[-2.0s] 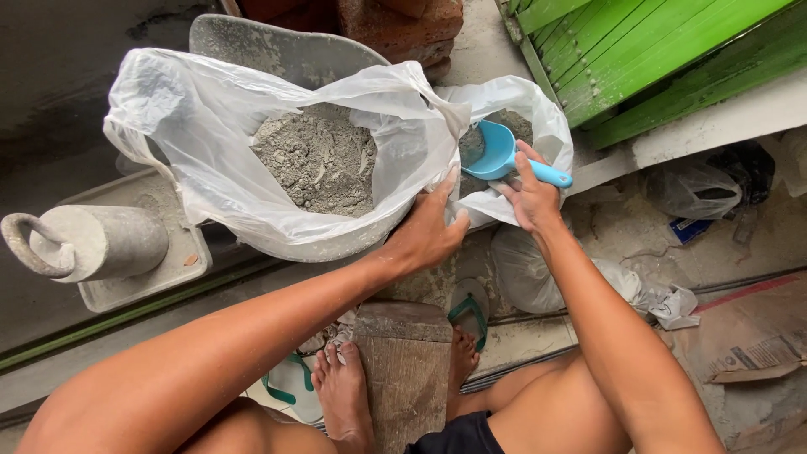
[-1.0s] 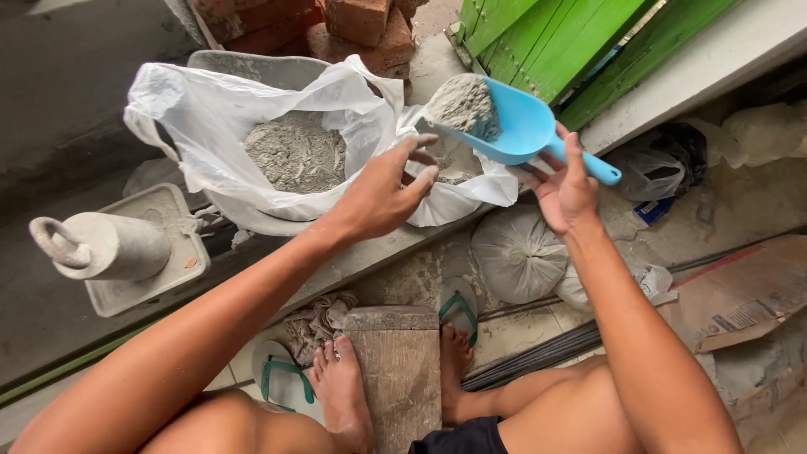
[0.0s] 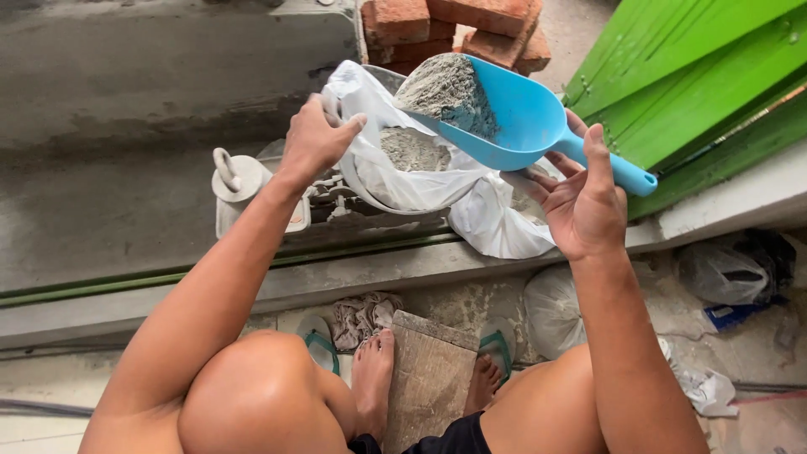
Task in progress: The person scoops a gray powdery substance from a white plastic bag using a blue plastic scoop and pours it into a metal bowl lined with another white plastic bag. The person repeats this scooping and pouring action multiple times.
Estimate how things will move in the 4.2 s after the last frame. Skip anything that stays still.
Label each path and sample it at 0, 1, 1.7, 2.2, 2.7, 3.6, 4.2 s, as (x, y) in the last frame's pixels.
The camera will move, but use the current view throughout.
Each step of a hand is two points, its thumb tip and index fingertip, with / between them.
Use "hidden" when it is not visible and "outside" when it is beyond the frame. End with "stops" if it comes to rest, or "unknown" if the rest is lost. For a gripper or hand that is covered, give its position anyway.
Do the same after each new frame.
blue plastic scoop: (514, 119) (452, 135) (551, 112) (590, 117) (520, 143) (415, 135) (429, 133)
large white plastic bag: (397, 151) (383, 152) (411, 151) (421, 150) (404, 156) (400, 136) (414, 148)
left hand: (362, 118)/(336, 124) (356, 59)/(351, 83) (430, 160)/(411, 167) (472, 101)/(488, 95) (368, 103)/(357, 69) (349, 46)/(353, 69) (391, 100)/(380, 110)
right hand: (594, 132)/(559, 115) (498, 134)/(480, 129) (619, 140)/(599, 127) (669, 158)/(639, 139) (601, 157)/(565, 143) (410, 161)/(411, 128) (426, 151)/(441, 115)

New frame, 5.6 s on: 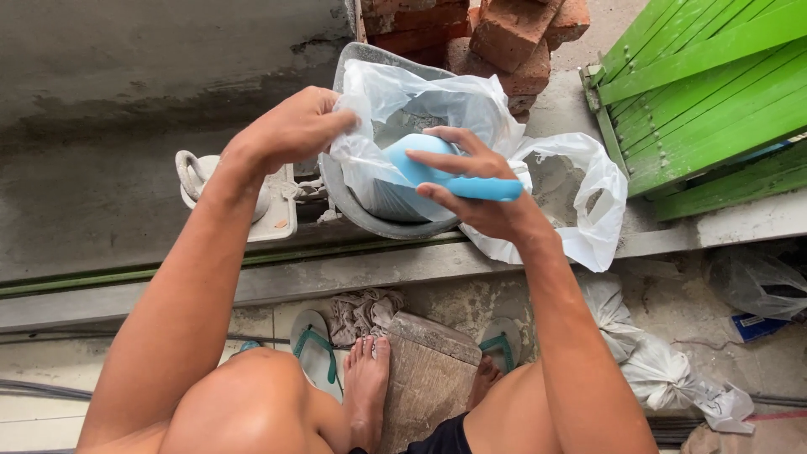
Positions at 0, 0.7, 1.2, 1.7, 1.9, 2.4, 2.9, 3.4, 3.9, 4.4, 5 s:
blue plastic scoop: (431, 164) (435, 143) (518, 111) (649, 193) (605, 212) (581, 193) (575, 197) (557, 214) (556, 212) (558, 212) (548, 202)
large white plastic bag: (410, 141) (405, 139) (404, 156) (408, 134) stops
small white plastic bag: (565, 199) (565, 199) (565, 199) (565, 199) (565, 199) (564, 190) (559, 184) stops
left hand: (356, 121)/(355, 143) (343, 117)/(334, 150) (343, 86)/(334, 65) (572, 214)/(599, 168) (506, 225)/(541, 201) (479, 246)/(474, 239) (477, 265)/(474, 259) (488, 262)/(487, 254) (486, 261)/(486, 251) (486, 263)/(488, 251) (485, 258)/(478, 253)
right hand: (420, 188)/(410, 154) (424, 167)/(421, 132) (617, 135)/(590, 86) (711, 210)/(712, 186) (627, 208)/(641, 188) (567, 207)/(575, 185) (571, 198)/(582, 180) (567, 207)/(575, 193) (568, 205)/(577, 195) (575, 208)/(583, 198) (563, 203)/(572, 195)

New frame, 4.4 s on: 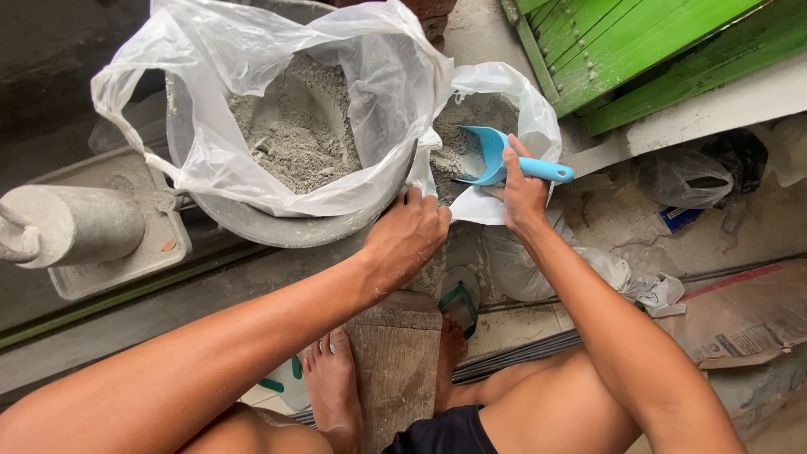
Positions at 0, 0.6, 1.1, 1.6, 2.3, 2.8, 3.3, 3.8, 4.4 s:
blue plastic scoop: (489, 156) (477, 146) (491, 150) (536, 152) (637, 150) (489, 156) (387, 153) (305, 144) (308, 173)
large white plastic bag: (288, 111) (288, 111) (288, 111) (288, 111) (288, 111) (288, 129) (268, 162) (265, 158) (313, 107)
small white plastic bag: (482, 139) (478, 137) (483, 138) (479, 155) (479, 201) stops
left hand: (423, 233)/(422, 219) (422, 229)/(413, 224) (416, 225)/(418, 223) (420, 228)/(434, 207) (400, 108)/(402, 84) (236, 108)/(123, 27) (138, 91)/(167, 66) (104, 51)/(107, 50) (309, 76)/(366, 54)
right hand: (506, 149)/(512, 135) (493, 145)/(501, 132) (524, 153)/(524, 141) (581, 163)/(568, 156) (733, 185)/(678, 159) (610, 193)/(543, 155) (442, 158)/(428, 117) (304, 158)/(313, 100) (289, 202)/(287, 135)

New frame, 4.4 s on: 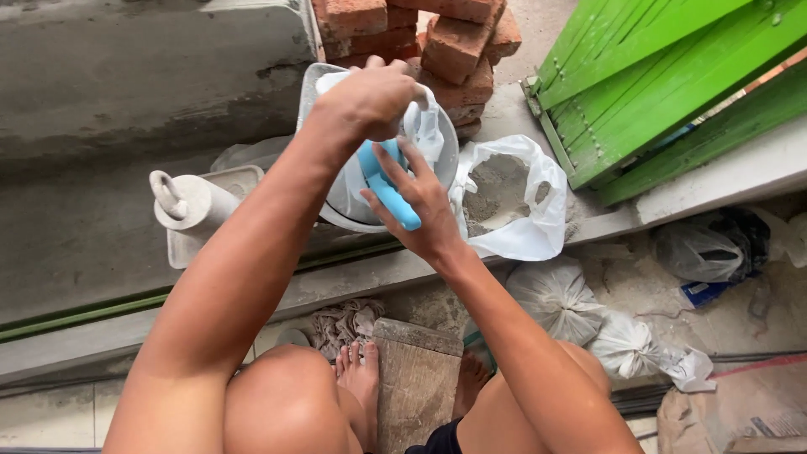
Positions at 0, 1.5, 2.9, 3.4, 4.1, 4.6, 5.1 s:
blue plastic scoop: (383, 173) (395, 157) (580, 143) (513, 206) (522, 175) (503, 177) (507, 181)
large white plastic bag: (385, 145) (367, 145) stops
small white plastic bag: (507, 197) (507, 197) (507, 197) (503, 185) (513, 162) stops
left hand: (390, 119)/(429, 111) (311, 115)/(304, 135) (508, 174)/(507, 148) (475, 243)/(472, 194) (484, 221)/(476, 183) (488, 223)/(479, 184) (483, 220)/(468, 178)
right hand: (366, 193)/(377, 144) (399, 177)/(382, 139) (666, 178)/(640, 154) (508, 210)/(523, 187) (517, 181)/(527, 162) (504, 182)/(510, 165) (526, 187)/(533, 176)

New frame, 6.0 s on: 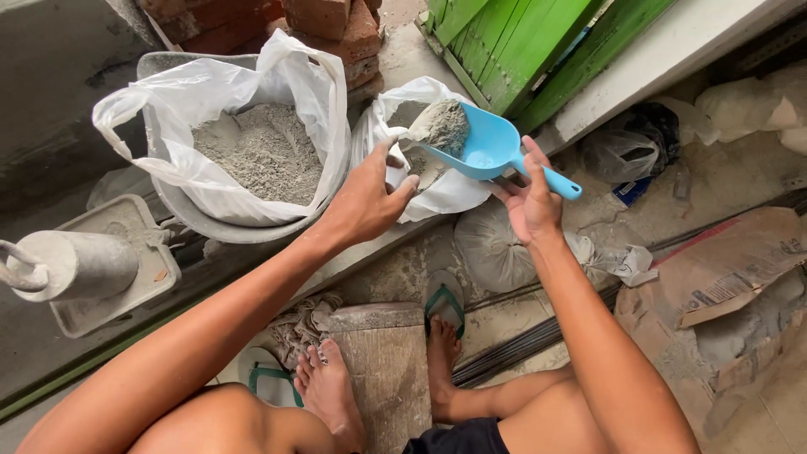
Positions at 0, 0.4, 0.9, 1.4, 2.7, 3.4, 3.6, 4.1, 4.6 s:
blue plastic scoop: (482, 143) (500, 111) (452, 62) (339, 95) (248, 218) (255, 229) (254, 223) (260, 166) (252, 136)
large white plastic bag: (246, 139) (246, 139) (246, 139) (246, 139) (231, 142) (277, 150) (271, 143) (246, 143) (224, 151)
left hand: (417, 177)/(396, 134) (402, 142)/(378, 85) (224, 92)/(222, 51) (149, 137)/(127, 130) (60, 57)/(84, 87) (303, 84)/(280, 109) (303, 65)/(297, 64) (170, 155)/(171, 182) (107, 101)/(132, 147)
right hand: (531, 156)/(529, 139) (562, 131)/(555, 110) (536, 86)/(516, 52) (427, 108)/(408, 66) (266, 249)/(224, 242) (325, 251)/(235, 271) (285, 260)/(235, 262) (285, 196)/(270, 151) (276, 175)/(257, 142)

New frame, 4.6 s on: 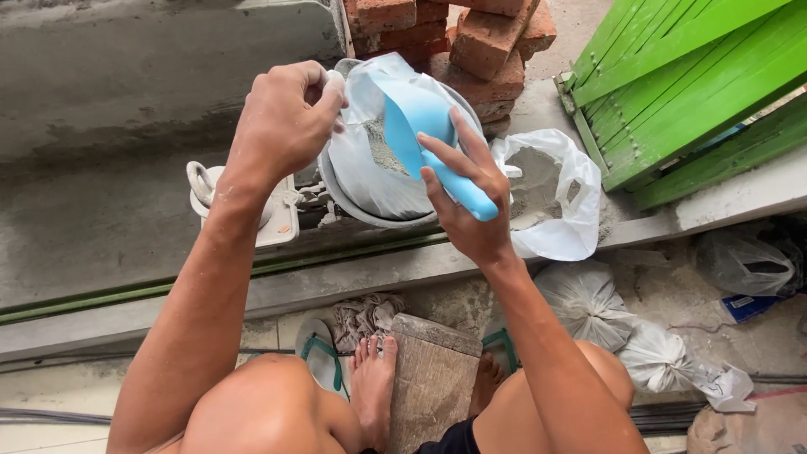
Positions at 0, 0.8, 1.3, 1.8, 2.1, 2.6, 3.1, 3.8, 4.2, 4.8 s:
blue plastic scoop: (422, 134) (505, 101) (620, 173) (564, 199) (561, 203) (552, 213) (538, 207) (538, 193) (531, 195) (543, 201)
large white plastic bag: (385, 141) (404, 141) (396, 135) stops
small white plastic bag: (542, 194) (542, 194) (542, 194) (537, 188) (540, 184) (537, 180) stops
left hand: (337, 81)/(337, 118) (344, 78)/(327, 83) (521, 239)/(535, 177) (490, 268)/(483, 230) (487, 270)/(483, 231) (489, 271)/(492, 230) (488, 272)/(490, 226) (486, 269)/(486, 229) (484, 268)/(484, 228) (500, 260)/(485, 206)
right hand: (427, 170)/(425, 139) (563, 148)/(584, 109) (673, 199)/(704, 179) (548, 219)/(547, 195) (548, 221)/(547, 202) (553, 214)/(550, 206) (557, 208)/(553, 202) (559, 197)/(563, 186) (547, 193)/(552, 189) (578, 214)/(574, 207)

